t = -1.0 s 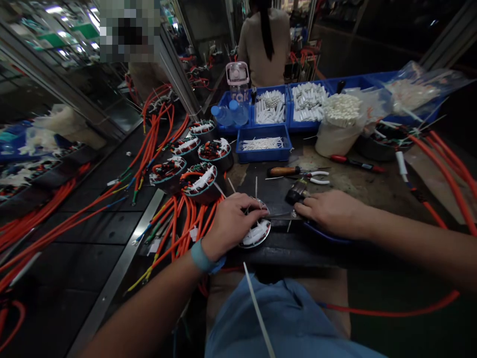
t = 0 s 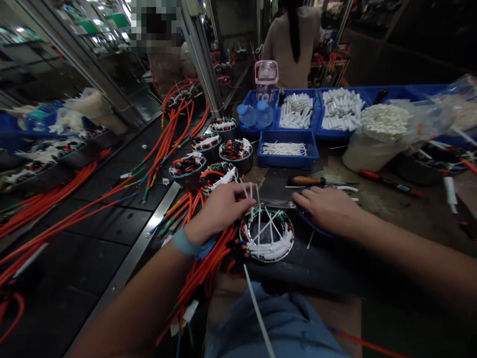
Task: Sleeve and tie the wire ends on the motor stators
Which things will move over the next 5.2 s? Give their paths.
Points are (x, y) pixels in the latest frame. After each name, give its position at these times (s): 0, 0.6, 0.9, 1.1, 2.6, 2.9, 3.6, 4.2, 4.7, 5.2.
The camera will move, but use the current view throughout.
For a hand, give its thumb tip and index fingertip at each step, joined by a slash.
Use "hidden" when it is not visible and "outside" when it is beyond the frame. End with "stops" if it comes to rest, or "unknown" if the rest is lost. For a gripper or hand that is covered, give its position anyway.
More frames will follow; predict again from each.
motor stator with orange cables: (268, 234) (264, 236) (266, 236) (269, 238) (266, 236) (268, 235) (268, 235) (272, 207) (274, 211) (307, 234)
large blue-handled scissors: (300, 208) (289, 211) (337, 222) hidden (304, 244) (302, 243) (410, 214) stops
bunch of white zip tie offcuts: (250, 192) (245, 198) (239, 237) (261, 240) (236, 244) (229, 234) hidden hidden hidden hidden
left hand: (255, 199)/(259, 189) (247, 201)/(252, 200) (253, 235)/(257, 233) (275, 251)/(275, 251) (255, 230)/(253, 239) (246, 224)/(245, 234) unknown
right hand: (306, 206)/(295, 200) (294, 204)/(286, 203) (341, 217)/(318, 212) unknown

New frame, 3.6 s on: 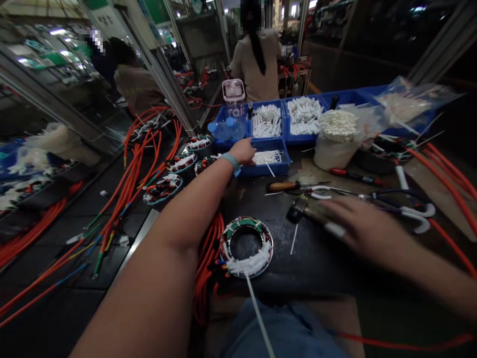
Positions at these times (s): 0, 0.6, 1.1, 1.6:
motor stator with orange cables: (247, 249) (251, 219) (253, 222) (276, 245)
right hand: (337, 228)/(321, 206) (277, 231)/(270, 214) (266, 277)/(261, 274) outside

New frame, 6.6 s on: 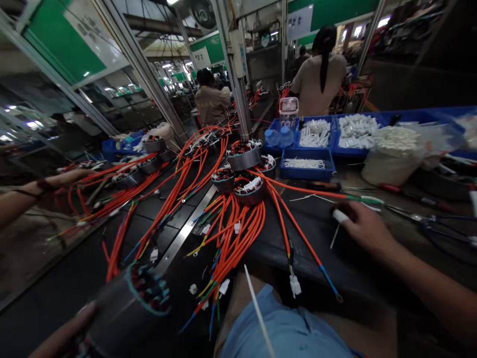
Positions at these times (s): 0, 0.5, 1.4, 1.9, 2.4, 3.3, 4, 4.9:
motor stator with orange cables: hidden hidden (297, 202) (297, 206) (297, 206) (302, 220) (306, 221) (311, 222)

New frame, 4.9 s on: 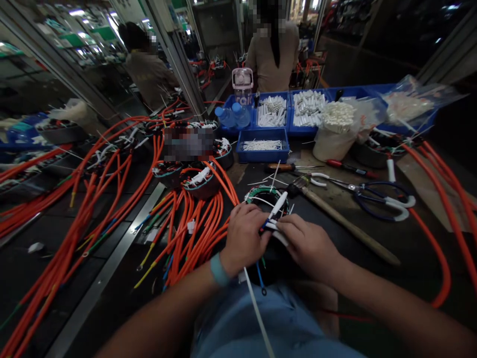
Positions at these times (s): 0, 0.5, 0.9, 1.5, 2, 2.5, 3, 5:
left hand: (270, 233)/(273, 220) (276, 234)/(272, 215) (276, 228)/(274, 219) (272, 237)/(266, 209) (245, 234)/(245, 228) (232, 205)/(254, 202) (240, 212)/(256, 208) (275, 222)/(279, 224)
right hand: (286, 235)/(273, 230) (284, 198)/(278, 199) (295, 205)/(287, 205) (286, 205)/(278, 206) (275, 221)/(272, 218) (294, 265)/(282, 257) (242, 263)/(233, 236) unknown

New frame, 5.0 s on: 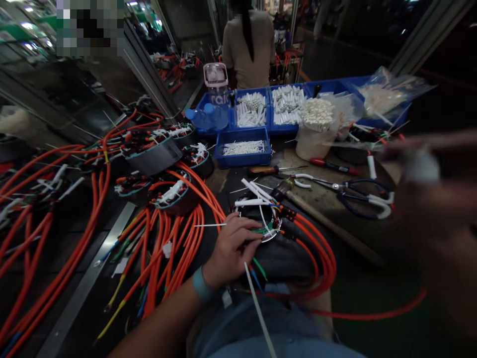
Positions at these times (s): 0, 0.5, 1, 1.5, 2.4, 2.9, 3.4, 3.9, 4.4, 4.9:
white zip tie: hidden (283, 293) (281, 291) (267, 280) (262, 242) (265, 238) (263, 241) (264, 241) (265, 253) (252, 230)
left hand: (258, 239)/(262, 241) (238, 239)/(246, 224) (221, 266)/(220, 260) (231, 246)/(233, 232) (257, 234)/(263, 235) (257, 242)/(267, 241) (255, 243)/(266, 239) (254, 239)/(266, 236) (261, 255)/(269, 254) (251, 247)/(257, 246)

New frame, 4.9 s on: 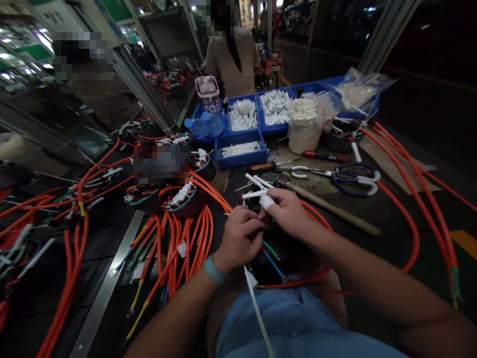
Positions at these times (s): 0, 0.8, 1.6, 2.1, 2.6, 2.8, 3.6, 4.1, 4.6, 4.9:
motor stator with orange cables: (262, 207) (264, 205) (265, 210) (248, 228) (252, 216) (255, 210) (249, 220) stops
white zip tie: (262, 215) (272, 223) hidden hidden hidden hidden hidden hidden hidden hidden
left hand: (262, 230)/(267, 229) (263, 229)/(265, 226) (237, 287)/(235, 276) (186, 357)/(189, 309) (234, 317)/(237, 286) (280, 240)/(259, 203) (261, 242)/(258, 223) (243, 248)/(244, 228) (252, 234)/(253, 222) (237, 256)/(235, 232)
right hand: (268, 205)/(270, 215) (269, 215)/(269, 223) (305, 248)/(299, 243) (205, 280)/(205, 286) (288, 283)/(283, 283) (293, 194)/(275, 181) (273, 218)/(266, 221) (289, 223)/(264, 215) (286, 248)/(280, 237) (279, 215)/(272, 216)

